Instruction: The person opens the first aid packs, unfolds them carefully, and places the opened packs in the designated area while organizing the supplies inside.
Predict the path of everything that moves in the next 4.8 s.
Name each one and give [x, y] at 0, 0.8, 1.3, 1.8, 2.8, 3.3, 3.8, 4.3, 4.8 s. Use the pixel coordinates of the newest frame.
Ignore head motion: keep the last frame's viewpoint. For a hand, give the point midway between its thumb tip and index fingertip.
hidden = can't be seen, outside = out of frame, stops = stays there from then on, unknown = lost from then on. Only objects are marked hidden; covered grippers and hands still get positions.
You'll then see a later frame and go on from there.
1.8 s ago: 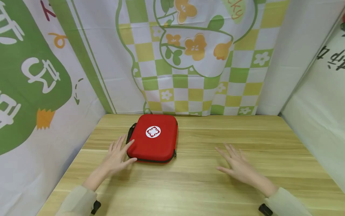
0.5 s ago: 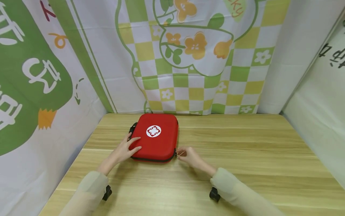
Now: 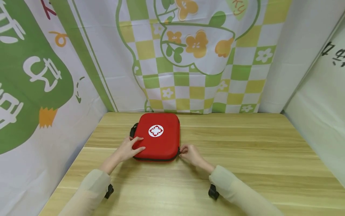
red first aid case: [157, 137] [168, 141] [173, 143] [175, 144] [177, 142] [181, 141] [183, 140] [184, 140] [189, 140]
left hand: [147, 143] [160, 153] [167, 159] [171, 160] [180, 157] [189, 154] [194, 153] [183, 148] [175, 148]
right hand: [182, 153] [200, 147] [205, 144] [209, 143] [211, 155] [205, 165] [208, 167] [210, 164] [223, 158]

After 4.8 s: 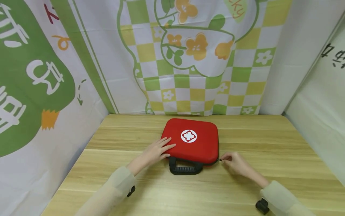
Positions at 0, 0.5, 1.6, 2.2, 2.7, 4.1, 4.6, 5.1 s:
red first aid case: [190, 142] [191, 144] [186, 148] [187, 148] [187, 148] [189, 142] [190, 141] [188, 139]
left hand: [175, 150] [179, 161] [186, 170] [186, 170] [188, 169] [197, 161] [183, 152] [177, 153]
right hand: [223, 160] [228, 151] [224, 143] [225, 149] [219, 159] [203, 171] [206, 168] [214, 159]

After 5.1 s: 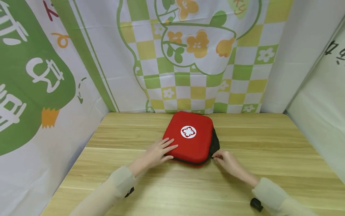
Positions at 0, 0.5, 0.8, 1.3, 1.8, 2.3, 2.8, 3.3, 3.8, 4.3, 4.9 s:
red first aid case: [188, 138] [187, 141] [185, 145] [184, 150] [184, 150] [184, 147] stops
left hand: [178, 152] [186, 165] [193, 170] [201, 173] [201, 172] [203, 166] [204, 165] stops
right hand: [215, 157] [222, 145] [219, 139] [216, 136] [218, 139] [222, 157] [216, 173] [211, 178] [204, 179] [212, 168] [216, 135]

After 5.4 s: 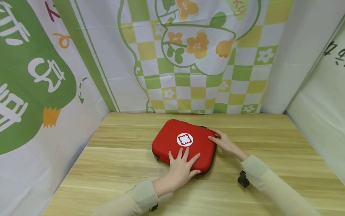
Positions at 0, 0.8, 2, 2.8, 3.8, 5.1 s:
red first aid case: [184, 146] [189, 143] [190, 142] [190, 142] [192, 141] [191, 138]
left hand: [202, 161] [195, 158] [189, 156] [192, 159] [193, 155] [188, 144]
right hand: [211, 132] [216, 138] [214, 150] [213, 139] [215, 137] [200, 129]

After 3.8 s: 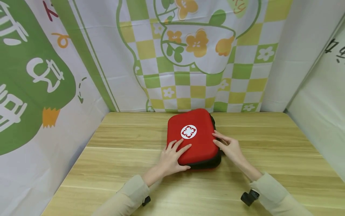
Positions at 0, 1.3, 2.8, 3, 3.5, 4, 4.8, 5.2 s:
red first aid case: [192, 140] [191, 137] [175, 142] [173, 142] [172, 143] [179, 146] [190, 152] [195, 155]
left hand: [193, 154] [188, 144] [142, 123] [136, 125] [129, 131] [132, 139] [141, 153] [143, 157]
right hand: [215, 136] [200, 129] [218, 141] [218, 143] [219, 145] [228, 149] [241, 155] [246, 157]

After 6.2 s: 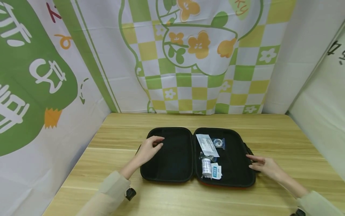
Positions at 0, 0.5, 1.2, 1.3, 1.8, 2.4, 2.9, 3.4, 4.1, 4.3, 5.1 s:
teal and white flat packet: [208, 145] [208, 145] [208, 145] [207, 145] [208, 145] [209, 145] [212, 139] [204, 135] [187, 133] [181, 133] [158, 140]
left hand: [166, 141] [189, 141] [204, 145] [205, 145] [206, 148] [207, 146] [209, 137] [203, 132] [186, 128] [180, 128] [158, 134]

